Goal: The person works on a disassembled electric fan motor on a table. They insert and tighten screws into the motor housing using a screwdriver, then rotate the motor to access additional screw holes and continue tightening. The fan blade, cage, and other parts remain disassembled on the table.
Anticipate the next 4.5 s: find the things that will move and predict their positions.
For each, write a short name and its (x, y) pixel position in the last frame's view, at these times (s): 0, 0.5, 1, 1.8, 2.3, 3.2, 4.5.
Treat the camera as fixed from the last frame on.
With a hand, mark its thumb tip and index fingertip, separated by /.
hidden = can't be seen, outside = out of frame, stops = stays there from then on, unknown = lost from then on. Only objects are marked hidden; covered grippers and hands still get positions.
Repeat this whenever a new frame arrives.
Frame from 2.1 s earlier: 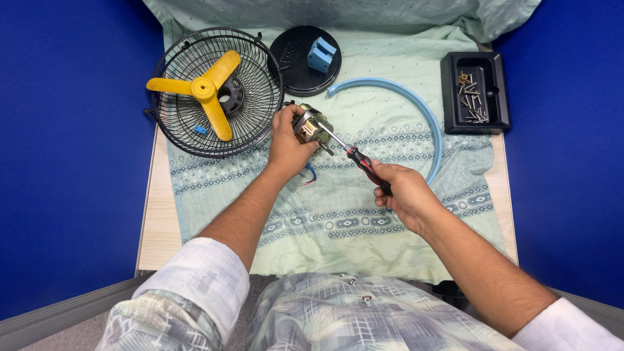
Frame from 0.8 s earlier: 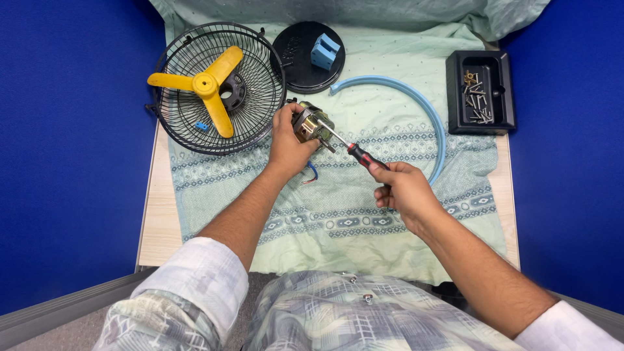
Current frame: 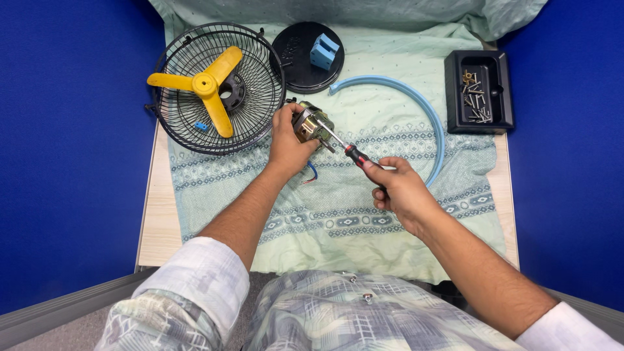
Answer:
left hand: (317, 144)/(302, 109) (318, 147)/(302, 111) (317, 147)/(302, 112) (317, 145)/(301, 110) (315, 147)/(302, 110) (318, 138)/(295, 115) (324, 145)/(300, 125)
right hand: (370, 163)/(373, 171) (372, 165)/(367, 179) (377, 160)/(368, 182) (358, 173)/(366, 170) (368, 160)/(365, 170) (376, 164)/(369, 175) (358, 174)/(359, 174)

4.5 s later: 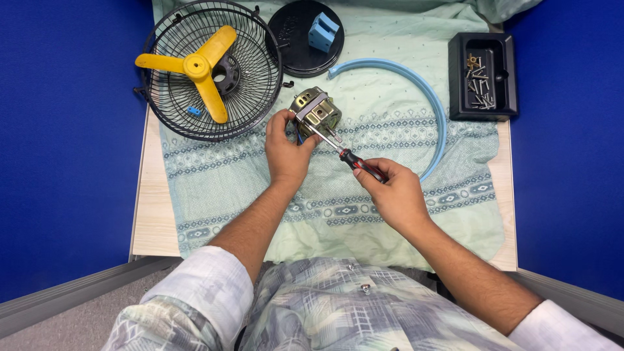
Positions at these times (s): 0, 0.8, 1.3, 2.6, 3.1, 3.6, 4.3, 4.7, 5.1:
right hand: (357, 172)/(357, 170) (357, 174)/(359, 171) (357, 175)/(358, 173) (355, 182)/(363, 184) (361, 178)/(366, 184) (363, 176)/(369, 182) (365, 172)/(363, 186) (369, 171)/(366, 192) (358, 180)/(359, 175)

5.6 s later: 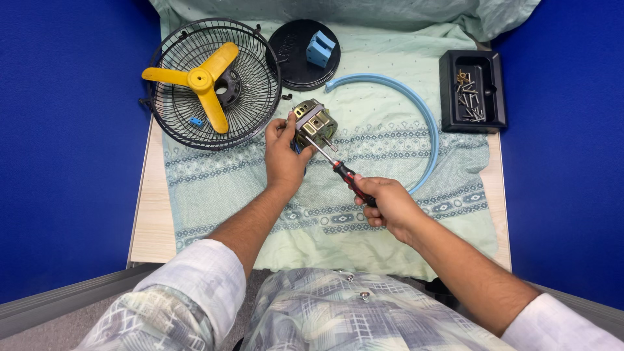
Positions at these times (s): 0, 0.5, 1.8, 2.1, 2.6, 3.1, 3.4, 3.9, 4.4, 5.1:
metal fan motor: (313, 123) (312, 123) (323, 132) (323, 138) (329, 155) (320, 144) (319, 134) stops
red and black screwdriver: (341, 170) (345, 170) (362, 122) (361, 117) (376, 135) (367, 151) (364, 145) (359, 156) (357, 160) (358, 153)
left hand: (316, 151)/(293, 112) (322, 147)/(285, 114) (326, 140)/(305, 126) (326, 139)/(306, 135) (305, 143)/(308, 121) (333, 158)/(301, 134) (327, 144)/(302, 120) stops
right hand: (357, 177)/(353, 192) (349, 189)/(355, 189) (339, 156)/(361, 144) (331, 153)/(351, 121) (353, 143)/(355, 145) (344, 142)/(342, 150) (335, 137)/(336, 142) (365, 173)/(365, 159) (368, 180)/(368, 161) (372, 170)/(368, 150)

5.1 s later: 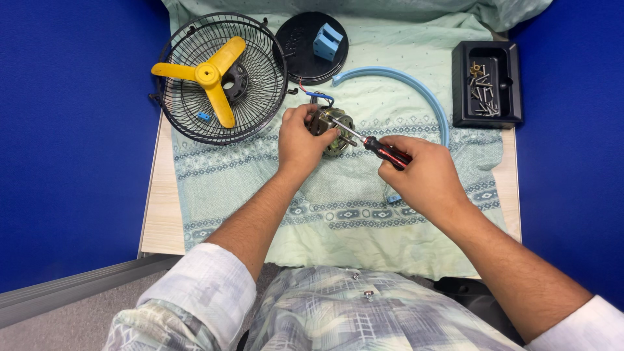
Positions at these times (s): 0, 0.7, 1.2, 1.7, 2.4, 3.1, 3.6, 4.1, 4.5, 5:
right hand: (387, 163)/(383, 141) (387, 148)/(384, 148) (393, 146)/(389, 157) (398, 147)/(391, 162) (387, 155)/(380, 167) (372, 172)/(390, 164) (379, 151)/(391, 158) (382, 155)/(385, 162) (392, 155)/(385, 168) (390, 157)/(385, 170)

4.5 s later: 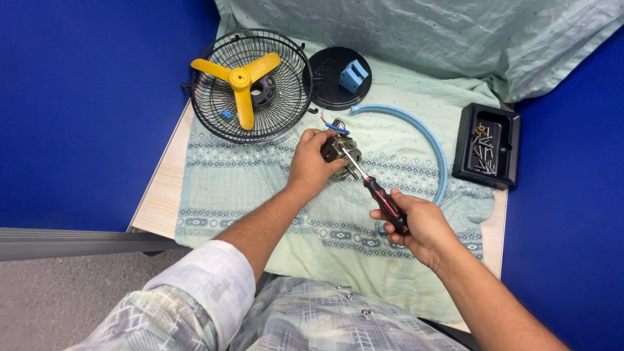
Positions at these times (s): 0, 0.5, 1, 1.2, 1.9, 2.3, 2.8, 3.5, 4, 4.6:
right hand: (394, 191)/(384, 202) (392, 192)/(385, 204) (392, 193)/(385, 207) (383, 194)/(387, 206) (373, 205)/(386, 200) (387, 191)/(385, 203) (394, 199)/(388, 208) (379, 207)/(396, 203) (381, 204)/(389, 205) (377, 206)/(390, 207)

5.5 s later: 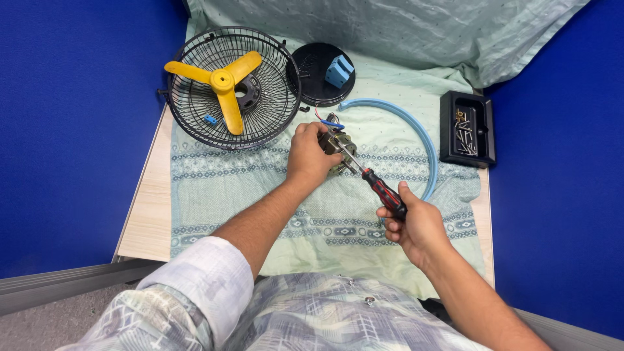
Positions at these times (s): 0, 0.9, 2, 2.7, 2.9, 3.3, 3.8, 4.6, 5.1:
right hand: (403, 183)/(388, 200) (384, 195)/(391, 197) (379, 197)/(390, 197) (387, 199)/(395, 195) (408, 184)/(393, 202) (385, 201)/(395, 193) (388, 190)/(391, 193) (378, 199)/(386, 201) (382, 193)/(381, 201)

